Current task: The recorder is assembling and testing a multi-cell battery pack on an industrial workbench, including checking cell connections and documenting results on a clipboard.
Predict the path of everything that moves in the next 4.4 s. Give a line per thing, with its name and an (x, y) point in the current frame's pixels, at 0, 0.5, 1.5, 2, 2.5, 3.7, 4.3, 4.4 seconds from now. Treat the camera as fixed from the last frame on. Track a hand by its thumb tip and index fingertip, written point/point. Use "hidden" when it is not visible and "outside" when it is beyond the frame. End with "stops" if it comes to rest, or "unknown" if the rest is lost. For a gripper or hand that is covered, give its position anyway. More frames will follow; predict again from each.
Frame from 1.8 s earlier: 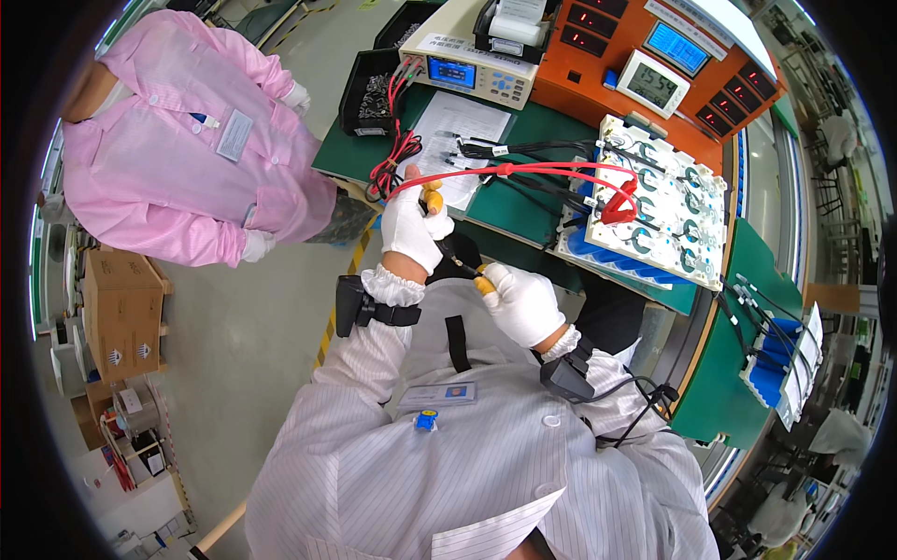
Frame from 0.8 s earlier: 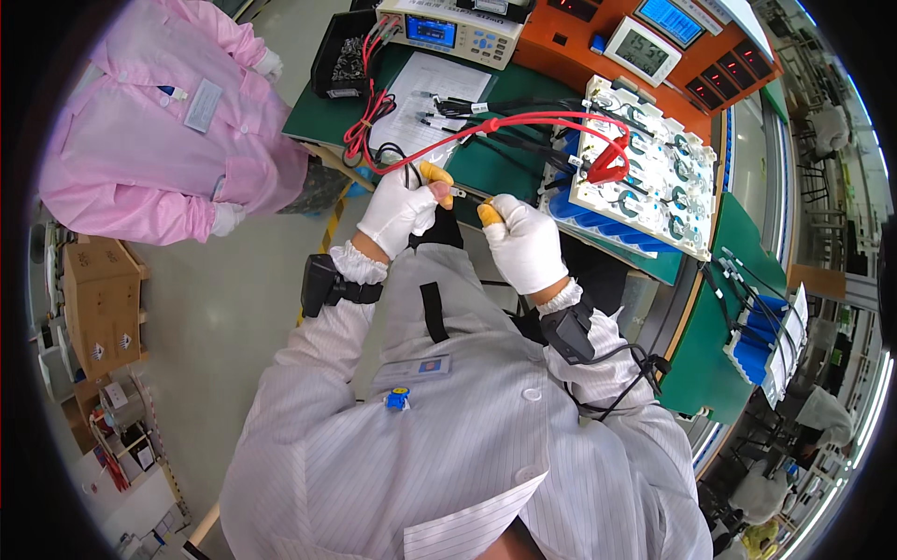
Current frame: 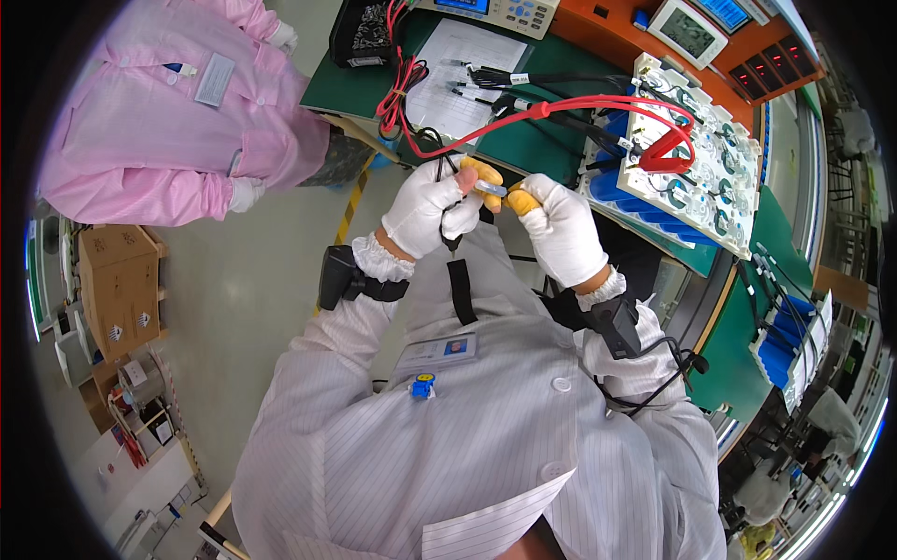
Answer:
red alligator clip test lead: (662, 155) (662, 155) (657, 156) (685, 131) (665, 111) stops
black alligator clip test lead: (451, 238) hidden hidden hidden hidden (465, 193) stops
black battery wire with terminal: (498, 190) (470, 209) (470, 209) (470, 209) (470, 209) (470, 209) hidden hidden
black battery wire with terminal: hidden hidden (452, 147) (451, 158) (470, 174) (495, 201) (493, 213) (492, 213)
left hand: (470, 169)/(489, 178) (455, 126)/(459, 128) (441, 154)/(432, 144) (440, 169)/(432, 160) (458, 180)/(452, 185) (461, 106)/(472, 109) (450, 114)/(473, 118) (450, 114)/(472, 120)
right hand: (514, 205)/(513, 192) (491, 214)/(498, 181) (644, 166)/(672, 129) (694, 129)/(714, 83) (652, 133)/(707, 64) (507, 216)/(513, 203) (505, 225)/(507, 214) (505, 226)/(507, 214)

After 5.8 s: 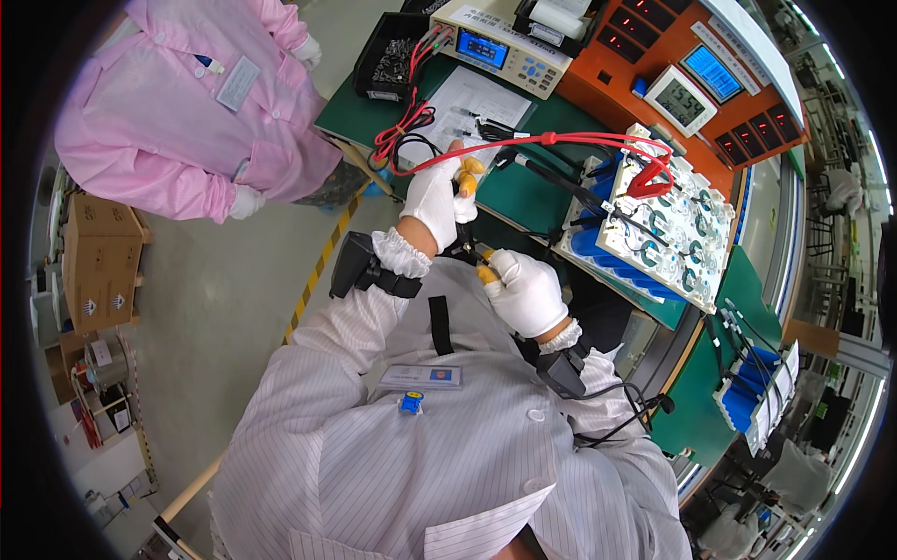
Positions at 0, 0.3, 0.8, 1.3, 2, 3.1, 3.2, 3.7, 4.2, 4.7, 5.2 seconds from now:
black alligator clip test lead: (465, 235) (465, 237) (465, 233) (471, 247) (463, 232) (455, 228) hidden hidden hidden (472, 255) (457, 265)
black battery wire with terminal: (481, 256) (480, 258) (479, 256) (486, 265) (473, 254) (470, 255) (476, 266) (504, 230) (501, 240) stops
left hand: (454, 146)/(468, 171) (453, 144)/(463, 172) (453, 146)/(465, 168) (466, 157)/(480, 180) (451, 147)/(460, 169) (444, 153)/(459, 166) (420, 150)/(438, 156) (485, 225)/(485, 221) (489, 225)/(489, 222) (493, 231)/(492, 228) (490, 231)/(491, 231)
right hand: (483, 272)/(492, 267) (484, 273)/(490, 268) (484, 272)/(492, 265) (487, 275)/(497, 271) (479, 270)/(483, 262) (480, 283)/(485, 275) (493, 268)/(494, 259) (528, 251)/(533, 242) (511, 256)/(520, 250) (511, 259)/(517, 247) (509, 258)/(510, 243)

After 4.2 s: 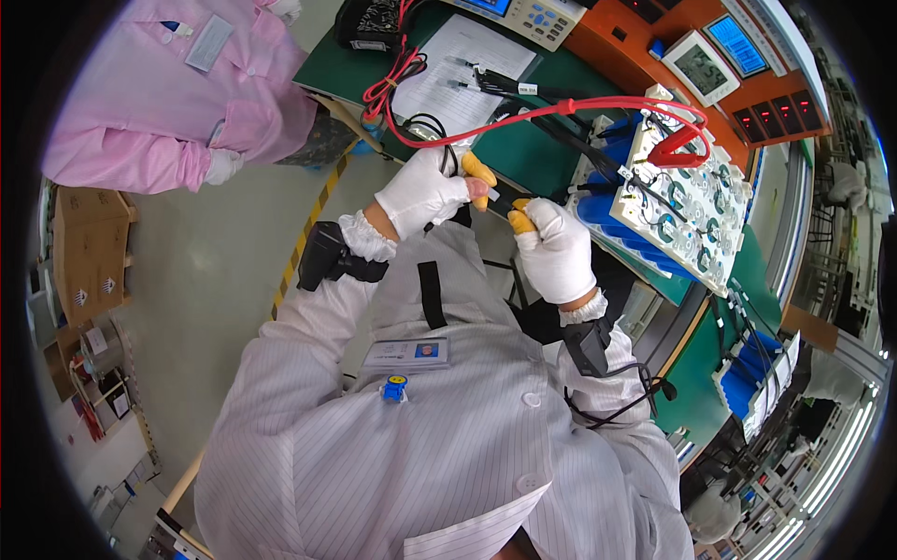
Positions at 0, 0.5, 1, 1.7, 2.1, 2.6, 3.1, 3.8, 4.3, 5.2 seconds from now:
red alligator clip test lead: (676, 150) (676, 150) (676, 150) (676, 150) (676, 150) (676, 150) (676, 138) (676, 110) (686, 111) (686, 111)
black alligator clip test lead: hidden (467, 217) (450, 228) (441, 228) (442, 232) hidden hidden hidden hidden hidden
black battery wire with terminal: (500, 200) (501, 204) (497, 202) (499, 188) (499, 190) (454, 208) stops
black battery wire with terminal: hidden hidden hidden hidden hidden hidden (492, 145) (478, 150) (455, 157) (493, 167)
left hand: (487, 184)/(487, 180) (492, 191)/(491, 187) (489, 191)/(490, 190) (473, 166)/(496, 173) (472, 170)/(489, 177) (444, 95)/(440, 82) (439, 155)/(428, 148) (466, 154)/(438, 160) (440, 165)/(422, 160) (470, 146)/(469, 150)
right hand: (511, 219)/(521, 212) (511, 222)/(518, 209) (509, 221)/(510, 204) (516, 208)/(520, 201) (516, 210)/(535, 212) (490, 233)/(489, 204) (648, 149)/(668, 109) (673, 123)/(715, 105) (522, 180)/(536, 143) (505, 180)/(516, 165)

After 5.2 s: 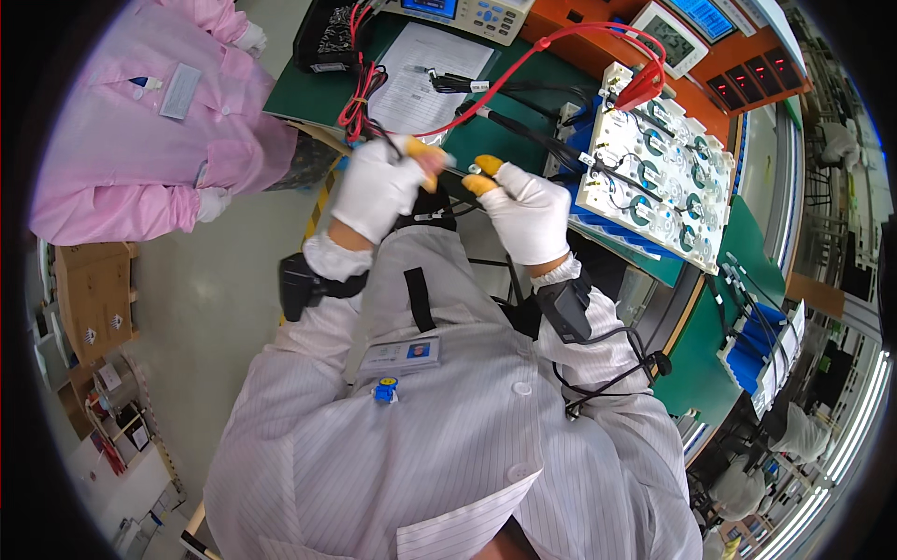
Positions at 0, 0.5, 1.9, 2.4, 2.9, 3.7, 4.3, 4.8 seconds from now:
black battery wire with terminal: (461, 172) (452, 200) stops
left hand: (434, 155)/(434, 159) (411, 90)/(418, 89) (392, 93)/(411, 105) (388, 90)/(404, 102) (385, 94)/(402, 98) (381, 101)/(399, 111) (374, 101)/(392, 102) (377, 98)/(396, 113)
right hand: (474, 183)/(483, 167) (479, 212)/(472, 198) (472, 210)/(483, 205) (472, 210)/(482, 204) unknown

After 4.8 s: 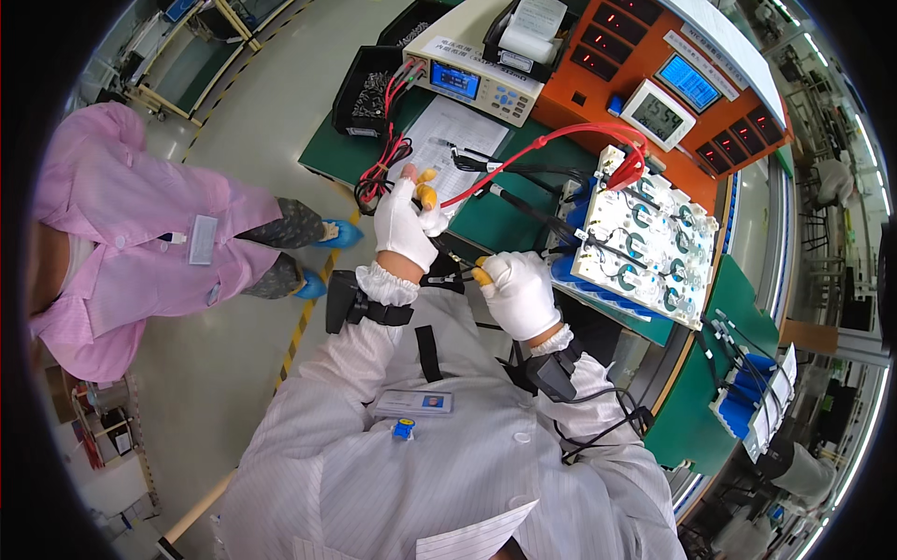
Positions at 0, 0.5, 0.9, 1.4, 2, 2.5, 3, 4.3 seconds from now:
black alligator clip test lead: (442, 244) (434, 237) (435, 251) (436, 270) (439, 293) (451, 301) (449, 299) hidden
black battery wire with terminal: (467, 263) (459, 259) (484, 248) (473, 244) (476, 253) (486, 248) (481, 242) (449, 267)
left hand: (405, 168)/(421, 183) (391, 163)/(408, 175) (428, 218)/(438, 216) (454, 232)/(457, 228) (471, 244)/(473, 242) (464, 233)/(480, 242) (460, 230)/(472, 237) (437, 156)/(428, 149)
right hand: (480, 274)/(487, 271) (478, 274)/(485, 269) (499, 264)/(506, 259) (497, 262)/(501, 256) (497, 265)/(494, 257) (503, 255)/(507, 254) (496, 261)/(507, 250) (478, 280)/(487, 244)

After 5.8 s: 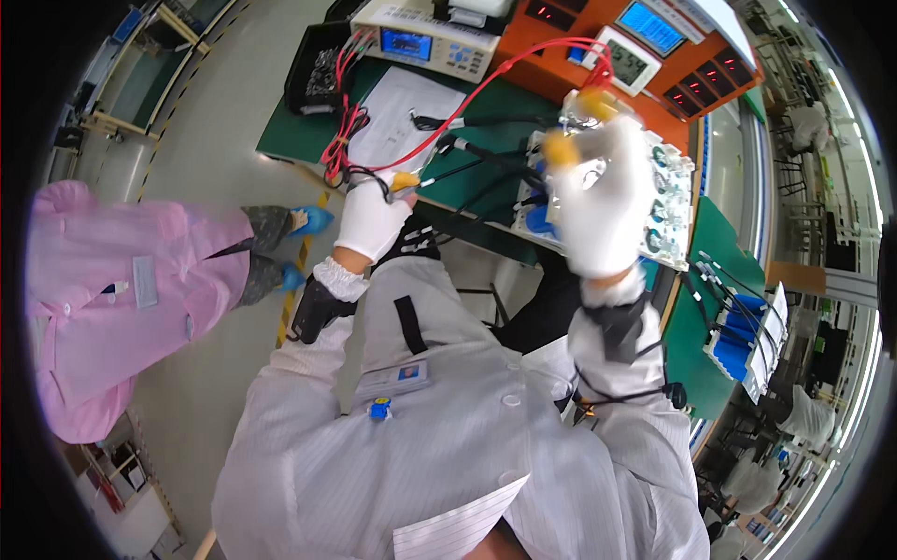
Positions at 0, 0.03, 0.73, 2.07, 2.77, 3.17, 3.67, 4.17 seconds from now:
black battery wire with terminal: (428, 182) (431, 183) (445, 193) (437, 208) (450, 211) (449, 210) (445, 208) (437, 205)
left hand: (413, 198)/(410, 184) (417, 199)/(415, 183) (435, 183)/(440, 184) (392, 110)/(404, 111) (386, 113)/(407, 124) (384, 113)/(409, 121) (378, 109)/(395, 123) (367, 110)/(388, 128)
right hand: (544, 137)/(580, 110) (514, 168)/(535, 139) (454, 204)/(455, 189) (463, 221)/(457, 210) (462, 226)/(464, 213) (462, 226)/(465, 213) (460, 222)/(467, 213) (456, 222)/(463, 214)

